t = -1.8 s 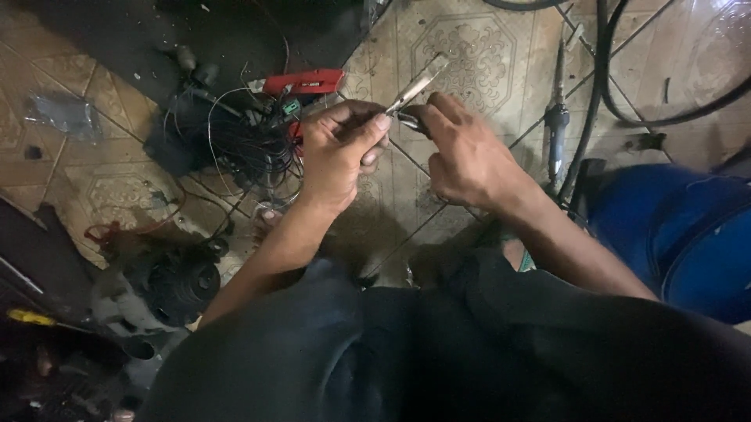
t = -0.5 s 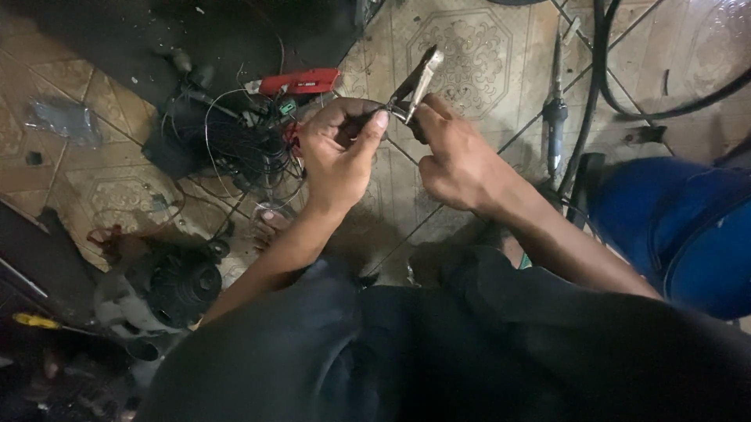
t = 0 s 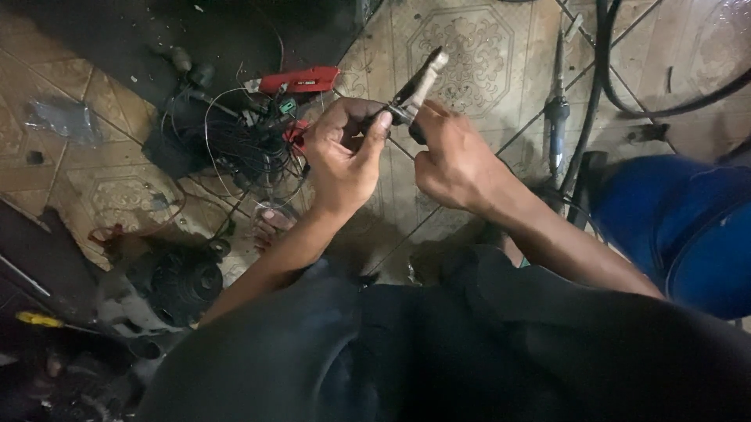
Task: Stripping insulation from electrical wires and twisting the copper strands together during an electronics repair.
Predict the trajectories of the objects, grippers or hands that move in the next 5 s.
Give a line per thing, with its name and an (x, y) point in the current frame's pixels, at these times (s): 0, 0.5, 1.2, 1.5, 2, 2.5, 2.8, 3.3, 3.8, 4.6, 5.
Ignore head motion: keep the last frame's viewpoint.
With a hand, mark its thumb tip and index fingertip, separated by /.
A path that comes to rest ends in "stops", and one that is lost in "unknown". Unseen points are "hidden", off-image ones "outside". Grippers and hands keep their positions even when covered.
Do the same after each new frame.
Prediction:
metal alligator clamp on black wire: (420, 82) (415, 82) (414, 76) (430, 75) (458, 72) (487, 106) (480, 109) (448, 125) (430, 122) (401, 93) (401, 93)
small cutting pliers: (415, 127) (416, 128) (458, 101) (481, 104) (497, 111) stops
soldering iron: (557, 111) (557, 111) (557, 111) (557, 111) (576, 120) (658, 107) (743, 79) (695, 110) (595, 125) (477, 144) (462, 132)
left hand: (385, 114)/(381, 117) (383, 117)/(379, 119) (391, 109)/(392, 110) (399, 107)/(396, 97) (414, 102)/(405, 85) (471, 88)/(455, 76) (462, 89)/(445, 85) (422, 106)/(412, 106) (408, 101)/(389, 87) (348, 107)/(344, 98) (335, 129)/(316, 124)
right hand: (433, 155)/(414, 142) (436, 150)/(416, 140) (471, 131)/(456, 100) (497, 119)/(511, 92) (560, 150)/(587, 136) (635, 137)/(656, 121) (709, 114)/outside (651, 124)/(660, 113) (572, 144)/(577, 132) (485, 158)/(488, 145) (463, 151)/(473, 135)

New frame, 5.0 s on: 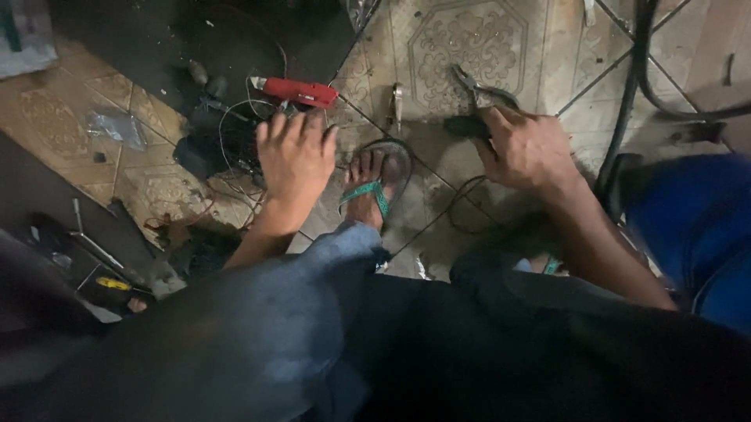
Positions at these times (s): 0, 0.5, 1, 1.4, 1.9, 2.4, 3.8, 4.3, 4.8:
soldering iron: (464, 125) (434, 99) (445, 90) (451, 108) (447, 110) (558, 132) (708, 149) (611, 149) (558, 131)
loop of silver solder wire: (221, 134) (218, 130) (234, 132) (237, 130) (238, 126) (267, 126) stops
left hand: (337, 127)/(317, 123) (316, 129)/(317, 107) (328, 122)/(331, 109) (347, 92)/(340, 87) (355, 107)/(336, 114) (401, 77)/(385, 71) (383, 132)/(378, 134) (405, 126)/(395, 128) (396, 125)/(406, 101)
right hand: (477, 144)/(489, 126) (459, 92)/(463, 80) (462, 84)/(470, 66) (465, 115)/(473, 92) (459, 125)/(469, 104) (561, 146)/(573, 128) (673, 156)/(678, 151) (602, 150)/(607, 138) (567, 151)/(578, 130)

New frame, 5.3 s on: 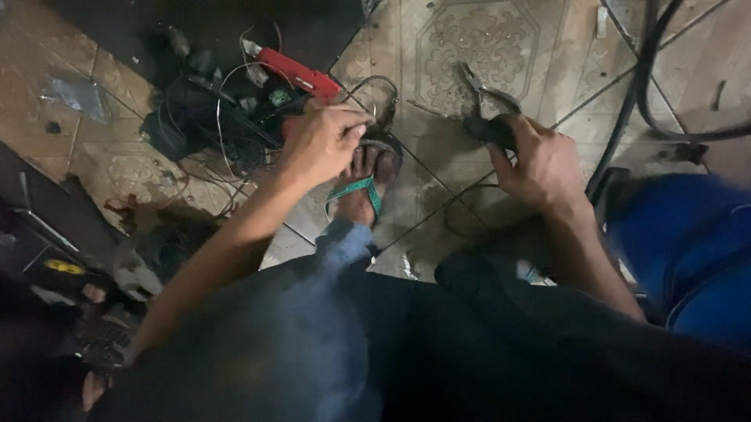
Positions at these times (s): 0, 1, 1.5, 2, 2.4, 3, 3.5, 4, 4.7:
soldering iron: (479, 128) (466, 122) (460, 122) (456, 126) (453, 127) (444, 133) stops
loop of silver solder wire: (219, 103) outside outside (91, 119) (155, 124) (190, 121) (193, 121) stops
left hand: (362, 130)/(368, 127) (341, 110)/(305, 86) (296, 126)/(279, 155) (149, 48)/(237, 9) (328, 125)/(335, 126) (355, 126)/(349, 150) (361, 128)/(355, 148) (361, 126)/(357, 146) (367, 123)/(362, 148)
right hand: (492, 151)/(506, 130) (492, 141)/(498, 120) (481, 144)/(487, 112) (475, 143)/(481, 115) (466, 146)/(478, 127) (455, 147)/(463, 143) (454, 145)/(458, 139) (454, 147)/(464, 133) (451, 149)/(466, 140)

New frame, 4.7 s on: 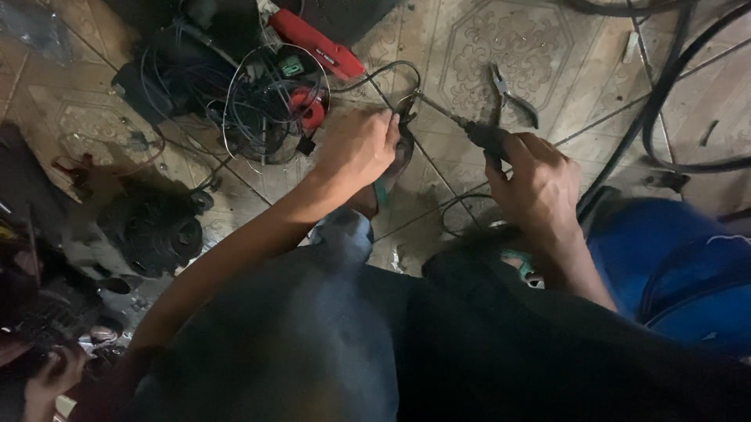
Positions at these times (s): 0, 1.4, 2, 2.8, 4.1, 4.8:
left hand: (395, 112)/(382, 137) (395, 117)/(383, 117) (396, 116)/(386, 119) (398, 114)/(388, 115) (396, 114)/(387, 113) (403, 103)/(392, 105)

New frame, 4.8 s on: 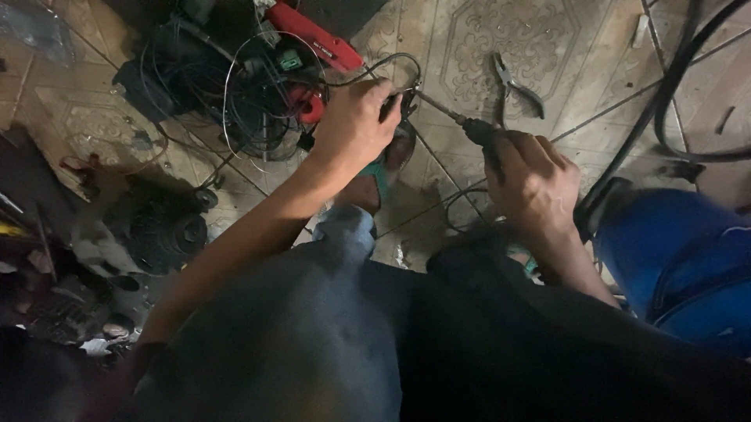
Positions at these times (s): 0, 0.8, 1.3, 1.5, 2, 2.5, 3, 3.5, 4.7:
soldering iron: (478, 131) (479, 130) (477, 129) (478, 125) (485, 104) (483, 106) (480, 118) (478, 127) (476, 127)
left hand: (402, 95)/(391, 98) (400, 90)/(393, 89) (403, 88)/(400, 83) (404, 90)/(401, 81) (406, 92)/(395, 94) (404, 87)/(405, 79) (408, 89)/(405, 82) (400, 80)/(391, 69) (404, 85)/(393, 80)
right hand: (489, 149)/(496, 134) (496, 150)/(495, 128) (497, 148)/(495, 126) (500, 141)/(495, 120) (503, 94)/(505, 93) (510, 99)/(505, 97) (506, 117)/(500, 112) (499, 143)/(497, 118) (499, 145)/(496, 118)

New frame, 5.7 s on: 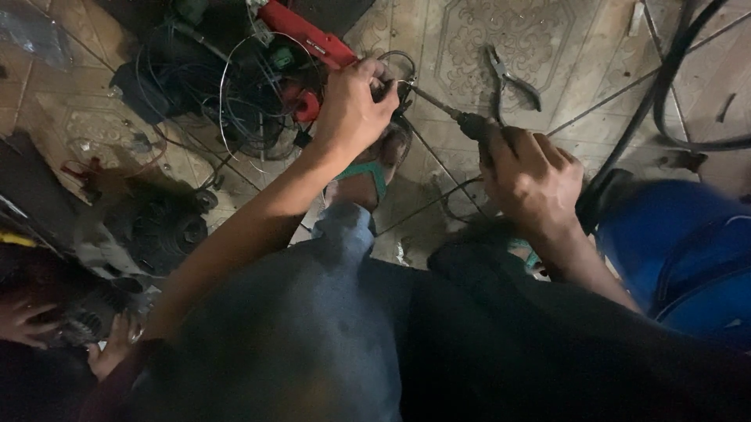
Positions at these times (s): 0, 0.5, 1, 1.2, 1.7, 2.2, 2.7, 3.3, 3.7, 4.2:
right hand: (495, 141)/(491, 121) (494, 143)/(492, 124) (493, 140)/(491, 122) (494, 126)/(487, 107) (493, 129)/(490, 118) (490, 129)/(489, 113) (491, 131)/(489, 110) (491, 137)/(490, 116) stops

